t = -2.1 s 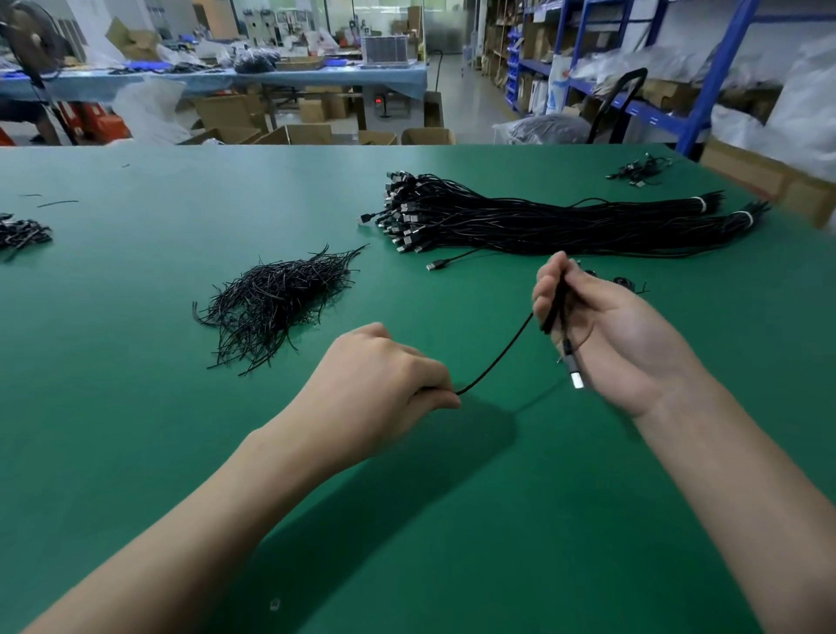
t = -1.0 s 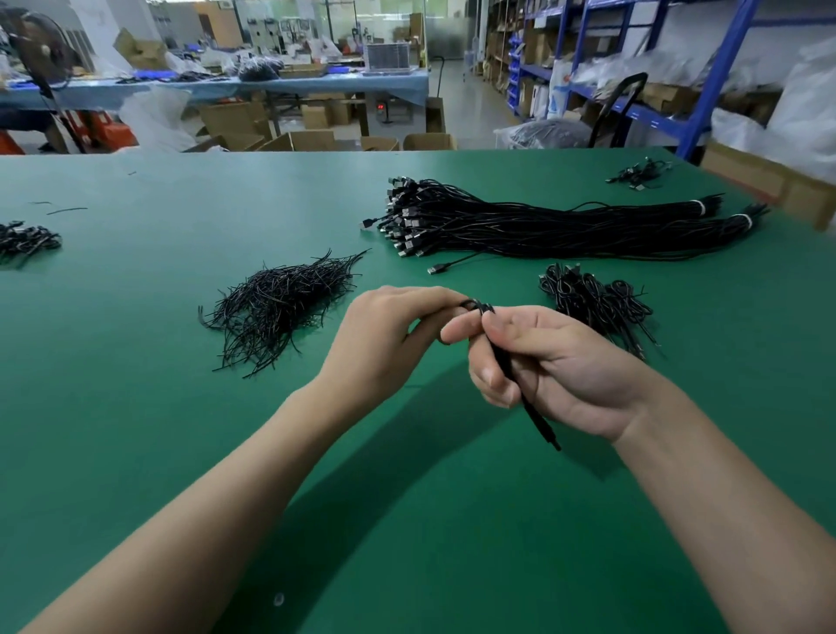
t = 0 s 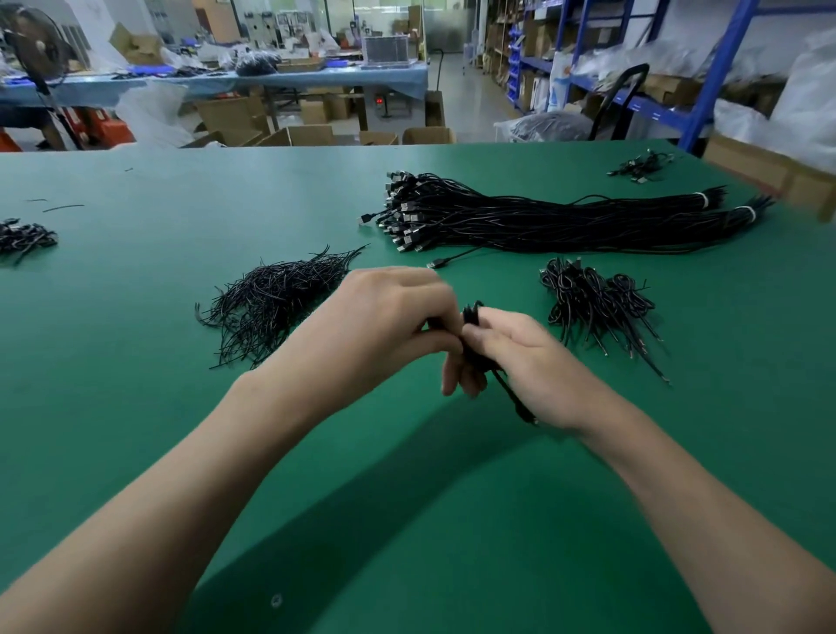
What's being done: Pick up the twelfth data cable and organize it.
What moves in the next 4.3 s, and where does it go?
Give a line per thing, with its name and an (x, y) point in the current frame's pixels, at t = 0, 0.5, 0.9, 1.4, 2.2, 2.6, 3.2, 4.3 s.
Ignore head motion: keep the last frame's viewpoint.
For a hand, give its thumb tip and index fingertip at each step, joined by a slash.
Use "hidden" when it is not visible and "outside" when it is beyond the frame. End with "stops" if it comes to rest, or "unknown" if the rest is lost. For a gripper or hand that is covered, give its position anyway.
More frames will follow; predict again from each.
black USB data cable: (475, 340) (476, 373) (469, 367) (468, 383) (468, 408) (446, 319) (481, 341) (486, 341)
left hand: (455, 336)/(442, 329) (464, 353)/(463, 351) (455, 354)/(452, 353) (449, 370)/(446, 375) (460, 395)/(453, 410) (422, 314)/(431, 342) (462, 338)/(456, 364) (482, 358)/(491, 365)
right hand: (462, 331)/(449, 360) (460, 375)/(447, 403) (465, 370)/(455, 386) (464, 373)/(469, 384) (457, 390)/(467, 393) (522, 291)/(519, 314) (508, 340)/(438, 310) (469, 320)/(467, 354)

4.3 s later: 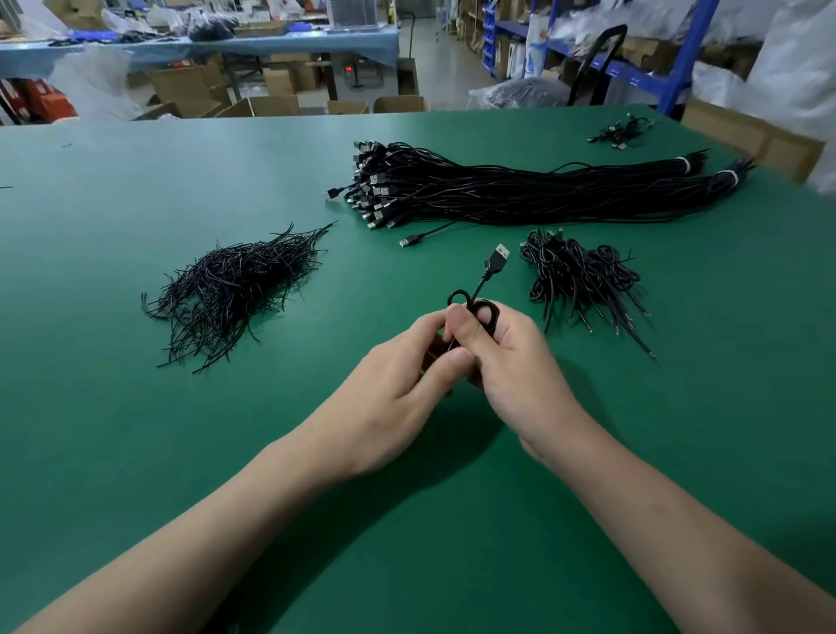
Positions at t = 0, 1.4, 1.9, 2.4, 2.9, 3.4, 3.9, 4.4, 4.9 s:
black USB data cable: (465, 327) (453, 335) (466, 345) (453, 346) (446, 320) (453, 330) (455, 325) (454, 334) (455, 345)
left hand: (462, 346)/(472, 352) (452, 352)/(446, 393) (452, 357)/(424, 393) (458, 364)/(427, 372) (434, 330)/(411, 378) (448, 347)/(440, 386) (449, 339)/(442, 377) (450, 340)/(453, 390) (217, 268)/(233, 259)
right hand: (446, 304)/(444, 341) (443, 317)/(434, 351) (452, 321)/(454, 351) (449, 306)/(451, 347) (451, 311)/(415, 316) (448, 314)/(427, 341) (451, 305)/(422, 321) (445, 314)/(425, 339) (447, 322)/(432, 346)

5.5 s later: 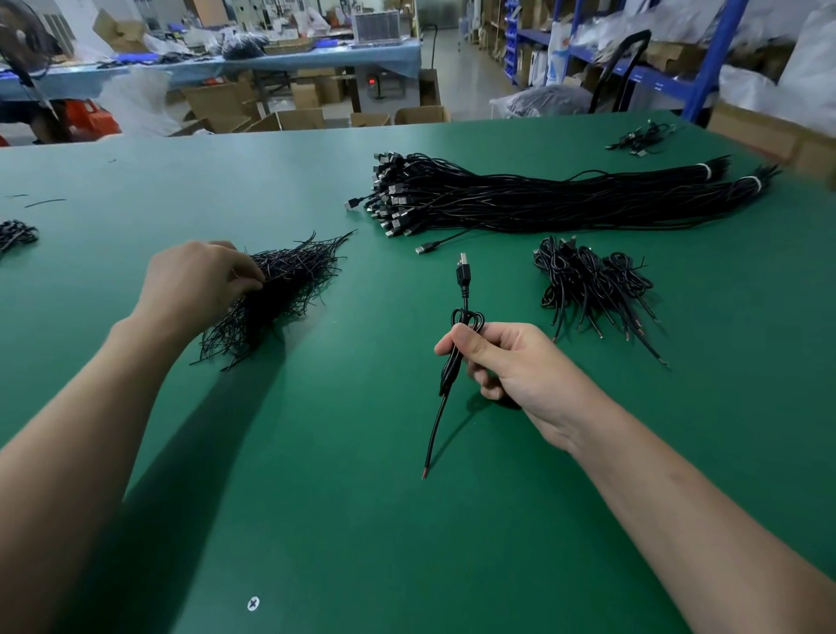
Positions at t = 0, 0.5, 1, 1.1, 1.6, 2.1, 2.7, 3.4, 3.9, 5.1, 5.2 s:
black USB data cable: (457, 352) (458, 350) (462, 334) (471, 325) (477, 329) (479, 330) (478, 342) (472, 337) (461, 333) (423, 340) (424, 339)
black twist tie: hidden (248, 263) (393, 264) (424, 291) (443, 338) (385, 303) (483, 345) (472, 337) (474, 336) (438, 339) (439, 339)
left hand: (257, 280)/(260, 281) (252, 263)/(254, 265) (360, 267)/(368, 272) (388, 290)/(394, 296) (425, 344)/(422, 351) (362, 313)/(356, 321) (444, 346)/(440, 359) (436, 351)/(434, 366) (452, 326)/(459, 316) (444, 319)/(433, 334) (447, 320)/(433, 334)
right hand: (447, 326)/(434, 352) (448, 324)/(434, 348) (463, 307)/(441, 330) (472, 300)/(450, 320) (480, 304)/(456, 322) (481, 306)/(462, 325) (469, 312)/(454, 335) (465, 344)/(453, 349) (454, 336)/(445, 358) (434, 353)/(444, 384) (435, 350)/(436, 381)

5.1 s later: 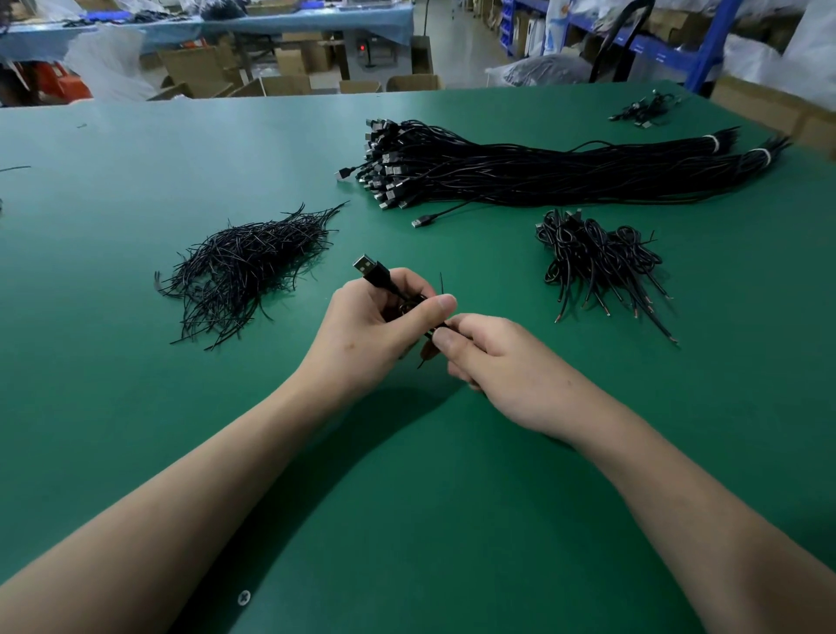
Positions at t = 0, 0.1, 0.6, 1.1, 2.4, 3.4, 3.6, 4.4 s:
black USB data cable: (425, 318) (425, 318) (422, 319) (442, 321) (440, 341) (447, 335) (445, 328) (457, 291)
black twist tie: (440, 318) (441, 318) (448, 315) (454, 319) (446, 329) (446, 325) (446, 325) (463, 303)
left hand: (448, 295)/(435, 311) (451, 297)/(435, 311) (451, 301)/(446, 321) (435, 323)/(450, 288) (436, 342)/(440, 322) (440, 324)/(437, 327) (457, 328)/(449, 310) (460, 315)/(457, 305)
right hand: (436, 332)/(446, 365) (437, 329)/(437, 361) (434, 329)/(436, 365) (442, 326)/(451, 364) (446, 339)/(447, 373) (442, 331)/(467, 362) (447, 321)/(464, 356) (467, 292)/(475, 327)

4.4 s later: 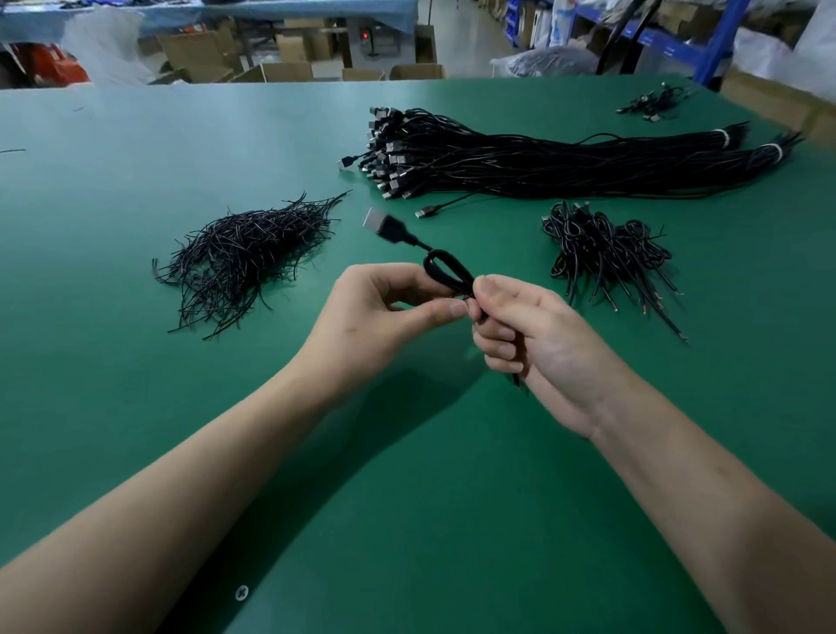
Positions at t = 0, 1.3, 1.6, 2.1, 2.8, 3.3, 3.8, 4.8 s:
black USB data cable: (464, 282) (471, 272) (460, 280) (464, 290) (437, 281) (453, 285) (458, 291) (465, 287)
black twist tie: (469, 295) (467, 287) (468, 294) (478, 298) (452, 291) (462, 289) (464, 292) (471, 293)
left hand: (466, 308)/(462, 297) (458, 298)/(466, 289) (462, 301)/(456, 305) (465, 303)/(470, 287) (448, 296)/(449, 305) (457, 284)/(460, 305) (458, 286)/(472, 298) (462, 301)/(464, 311)
right hand: (474, 284)/(482, 321) (480, 277)/(483, 309) (469, 287)/(479, 318) (469, 296)/(469, 322) (455, 297)/(460, 281) (467, 290)/(481, 294) (474, 290)/(489, 300) (483, 286)/(493, 305)

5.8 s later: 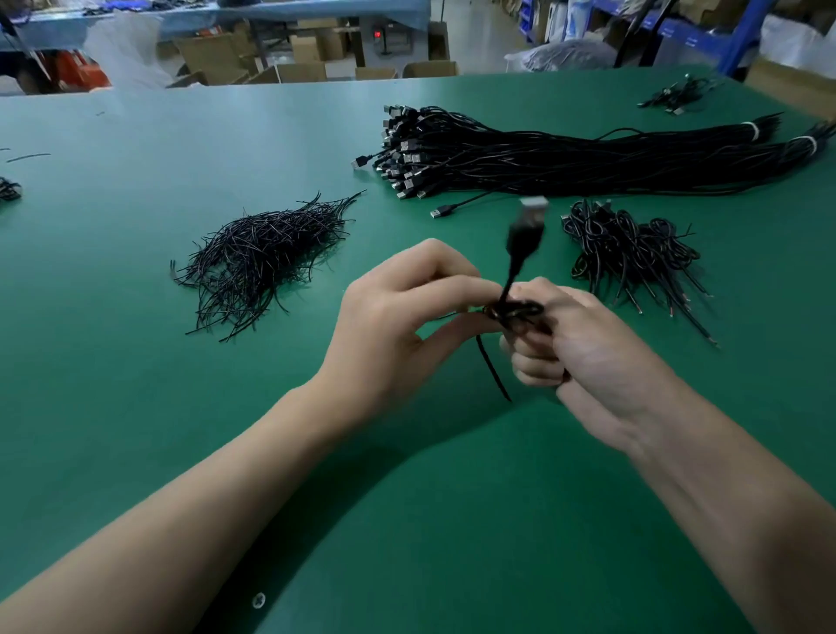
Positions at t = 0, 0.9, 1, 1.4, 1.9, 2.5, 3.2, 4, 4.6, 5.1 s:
black USB data cable: (511, 310) (503, 304) (494, 309) (495, 288) (514, 286) (490, 288) (499, 292) (503, 301) (475, 300) (479, 319)
black twist tie: (515, 311) (507, 284) (494, 289) (507, 283) (521, 285) (500, 290) (511, 284) (505, 305) (485, 294) (489, 317)
left hand: (489, 300)/(492, 288) (463, 279)/(465, 279) (470, 287)/(483, 302) (503, 302)/(503, 274) (480, 275)/(476, 267) (492, 299)/(488, 303) (463, 262)/(484, 291) (480, 296)/(487, 281) (475, 287)/(468, 316) (489, 316)/(475, 318)
right hand: (505, 299)/(536, 323) (511, 269)/(532, 314) (502, 277)/(519, 313) (512, 261)/(516, 308) (524, 262)/(533, 306) (507, 274)/(518, 324) (529, 255)/(536, 306) (497, 301)/(509, 328) (491, 287)/(505, 329) (490, 313)/(504, 337)

